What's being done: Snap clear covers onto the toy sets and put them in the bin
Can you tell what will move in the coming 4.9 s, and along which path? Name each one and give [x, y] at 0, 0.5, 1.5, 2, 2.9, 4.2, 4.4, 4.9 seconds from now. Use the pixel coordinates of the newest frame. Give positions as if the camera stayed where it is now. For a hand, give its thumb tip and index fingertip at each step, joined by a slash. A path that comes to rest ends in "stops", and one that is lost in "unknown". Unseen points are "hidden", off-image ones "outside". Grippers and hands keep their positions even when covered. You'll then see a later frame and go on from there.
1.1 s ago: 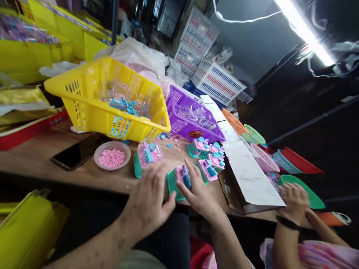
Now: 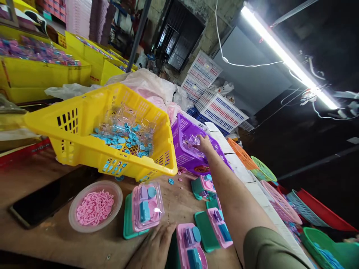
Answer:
pink and teal toy set: [188, 248] [183, 244] [185, 252] [184, 252] [183, 253] [168, 201] stops
pink and teal toy set: [214, 229] [214, 229] [214, 229] [214, 229] [214, 229] [196, 236] [195, 240] [192, 244]
clear plastic cover: [194, 141] [195, 158] [200, 268] [197, 262] [186, 249] [173, 194] stops
clear plastic cover: hidden hidden hidden hidden hidden hidden [189, 142] [221, 215]
left hand: [162, 265]/[177, 225] outside/[180, 226] outside/[181, 231] outside/[181, 231] outside/[193, 249] [180, 268]/[192, 225] outside/[194, 231] outside/[189, 234]

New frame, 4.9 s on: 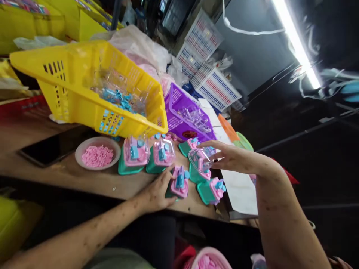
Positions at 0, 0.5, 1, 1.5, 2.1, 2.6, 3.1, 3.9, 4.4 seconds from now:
pink and teal toy set: [178, 183] [179, 190] [179, 193] [178, 192] [179, 193] [178, 193] [181, 194] [183, 190] [182, 191]
clear plastic cover: [201, 159] [189, 183] [186, 192] [185, 191] [186, 192] [185, 193] [190, 193] stops
left hand: [175, 199]/[176, 177] [181, 215]/[180, 175] [181, 214]/[179, 176] [181, 214]/[178, 178] [181, 212]/[178, 177] [181, 222]/[181, 176] [184, 215]/[183, 178] [188, 213]/[182, 177] [189, 217]/[180, 175]
right hand: [209, 165]/[196, 148] [184, 196]/[182, 168] [182, 196]/[178, 174] [180, 194]/[176, 177] [178, 194]/[174, 177] [184, 199]/[184, 173] [187, 197]/[187, 177] [187, 175]/[184, 175] [172, 165]/[170, 170]

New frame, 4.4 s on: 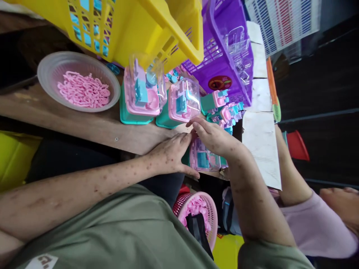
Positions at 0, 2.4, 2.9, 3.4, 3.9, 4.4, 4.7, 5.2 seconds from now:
pink and teal toy set: [199, 155] [177, 124] stops
pink and teal toy set: hidden [206, 145] [208, 144] [207, 154] [204, 158] stops
clear plastic cover: [209, 156] [184, 118] stops
clear plastic cover: hidden [246, 73] [251, 71] [260, 124] [234, 154] [241, 170] [247, 174] [220, 162]
left hand: [202, 181]/[198, 136] [186, 161]/[203, 131] [202, 158]/[210, 130] [199, 170]/[210, 137] [197, 176]/[209, 141] [198, 177]/[210, 142] [198, 177]/[209, 142] [198, 175]/[204, 140]
right hand: [193, 123]/[187, 128] [247, 76]/[251, 75] [252, 77]/[255, 73] [275, 122]/[266, 105] [236, 164]/[235, 140] [245, 183]/[242, 161] [244, 184]/[248, 156] [213, 157]/[216, 149]

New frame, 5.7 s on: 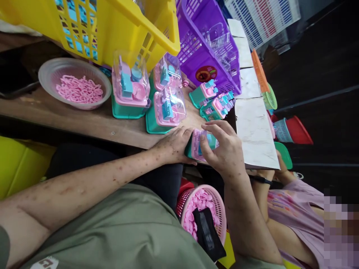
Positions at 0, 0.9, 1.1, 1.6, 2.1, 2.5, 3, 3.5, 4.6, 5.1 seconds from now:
pink and teal toy set: [130, 93] [130, 93] [130, 93] [130, 93] [130, 93] [130, 93] [130, 93] [130, 93] hidden [136, 105]
clear plastic cover: [131, 77] [131, 77] [131, 77] [131, 77] [131, 77] [131, 77] [131, 77] [131, 77] hidden [142, 93]
clear plastic cover: [208, 144] [206, 143] [206, 142] [208, 144] [216, 147] [215, 147] [213, 149] [211, 151] [204, 142] [205, 145]
left hand: [195, 163]/[197, 134] [195, 164]/[196, 135] [194, 163]/[196, 136] [198, 168]/[200, 129] [197, 169]/[199, 132] [199, 170]/[203, 133] [201, 170]/[203, 135] [200, 169]/[203, 134] [175, 103]/[153, 77] [142, 114]/[139, 73]
right hand: [202, 136]/[200, 129] [205, 141]/[198, 130] [201, 141]/[195, 131] [207, 137]/[202, 131] [216, 138]/[210, 133] [210, 141]/[207, 136] [210, 142]/[204, 138] [208, 142]/[203, 137] [197, 138]/[201, 118] [198, 148]/[206, 124]

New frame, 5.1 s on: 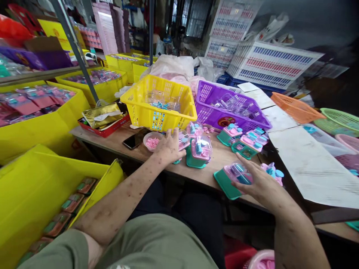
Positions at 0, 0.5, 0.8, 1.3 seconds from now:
pink and teal toy set: [179, 146] [167, 132] [177, 149] [178, 151]
clear plastic cover: [182, 139] [159, 107] [179, 141] [180, 143]
left hand: [183, 150]/[181, 131] [164, 126]/[156, 108] [180, 150]/[176, 133] [179, 157]/[180, 137]
right hand: [232, 177]/[234, 156] [228, 172]/[239, 156] [228, 169]/[239, 158] [228, 172]/[243, 158]

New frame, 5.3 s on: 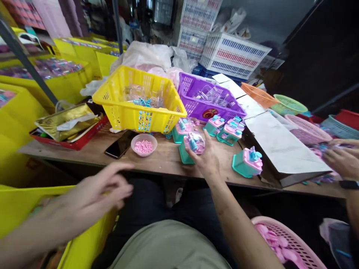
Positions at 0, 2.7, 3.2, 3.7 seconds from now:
pink and teal toy set: [182, 130] [94, 209] [95, 206] [92, 203]
clear plastic cover: [183, 126] [85, 209] [89, 205] [87, 197]
right hand: [188, 149]/[205, 133] [76, 230]/[70, 211] [83, 222]/[75, 206] [75, 218]/[72, 201]

